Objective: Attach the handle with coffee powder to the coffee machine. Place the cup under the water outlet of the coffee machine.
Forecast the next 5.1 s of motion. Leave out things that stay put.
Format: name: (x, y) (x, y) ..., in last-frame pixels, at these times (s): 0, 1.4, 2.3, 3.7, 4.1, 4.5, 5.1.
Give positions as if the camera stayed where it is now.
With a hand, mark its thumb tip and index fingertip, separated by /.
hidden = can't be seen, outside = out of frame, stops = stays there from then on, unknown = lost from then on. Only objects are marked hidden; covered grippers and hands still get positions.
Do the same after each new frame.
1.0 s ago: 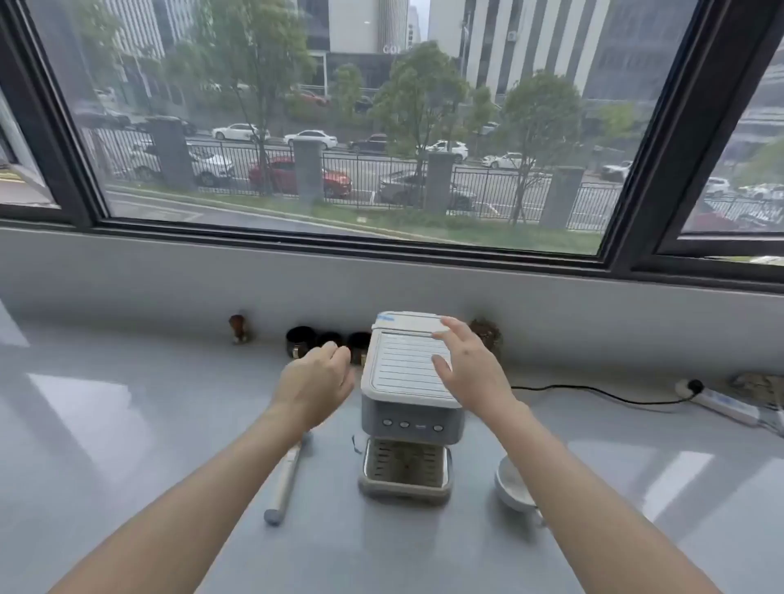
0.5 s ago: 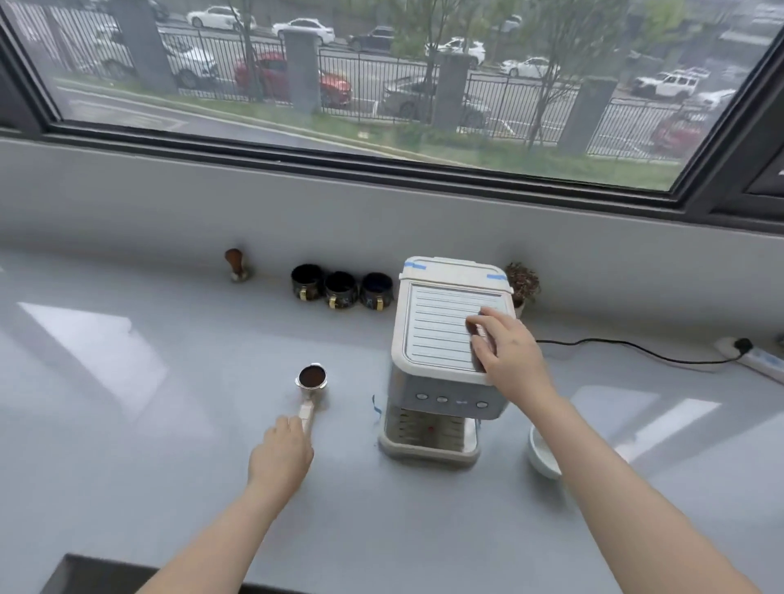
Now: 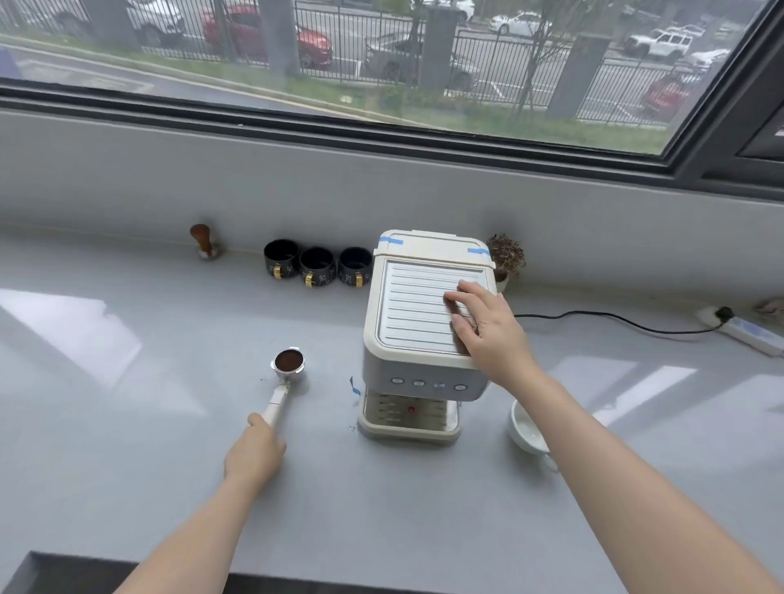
white-handled portafilter with coffee grounds: (277, 399) (372, 402) (367, 394) (414, 410) (419, 409) (421, 410) (423, 430)
left hand: (268, 443)/(262, 438) (364, 427)/(345, 436) (369, 407)/(351, 413) (417, 446)/(421, 454) (424, 445)/(428, 452) (429, 442)/(426, 448) (429, 399)/(416, 335)
right hand: (457, 312)/(449, 291) (459, 313)/(450, 294) (449, 314)/(446, 292) (451, 315)/(447, 293) (451, 315)/(447, 291) (450, 314)/(447, 291) (483, 335)/(467, 314)

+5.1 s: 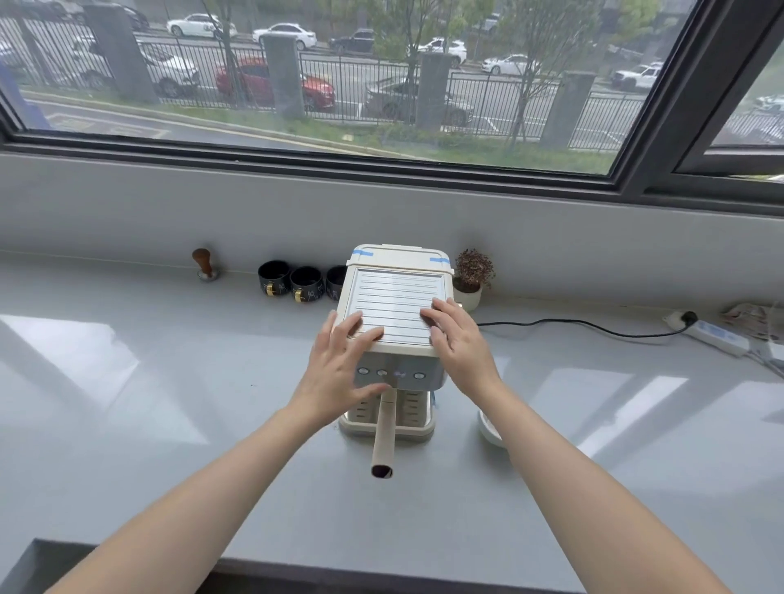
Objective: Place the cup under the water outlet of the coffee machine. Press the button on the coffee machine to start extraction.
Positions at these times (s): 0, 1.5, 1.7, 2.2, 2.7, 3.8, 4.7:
white cup: (494, 427) (393, 413) (389, 404) stops
left hand: (387, 382)/(376, 328) (356, 347)/(370, 328) (360, 347)/(373, 329) (360, 345)/(372, 326) (354, 388)/(367, 330) (351, 383)/(368, 330) (360, 380)/(369, 329)
right hand: (434, 326)/(423, 310) (415, 413)/(418, 427) (412, 402)/(414, 413) (410, 393)/(416, 402) (408, 388)/(454, 334) (395, 373)/(457, 328) (403, 375)/(456, 328)

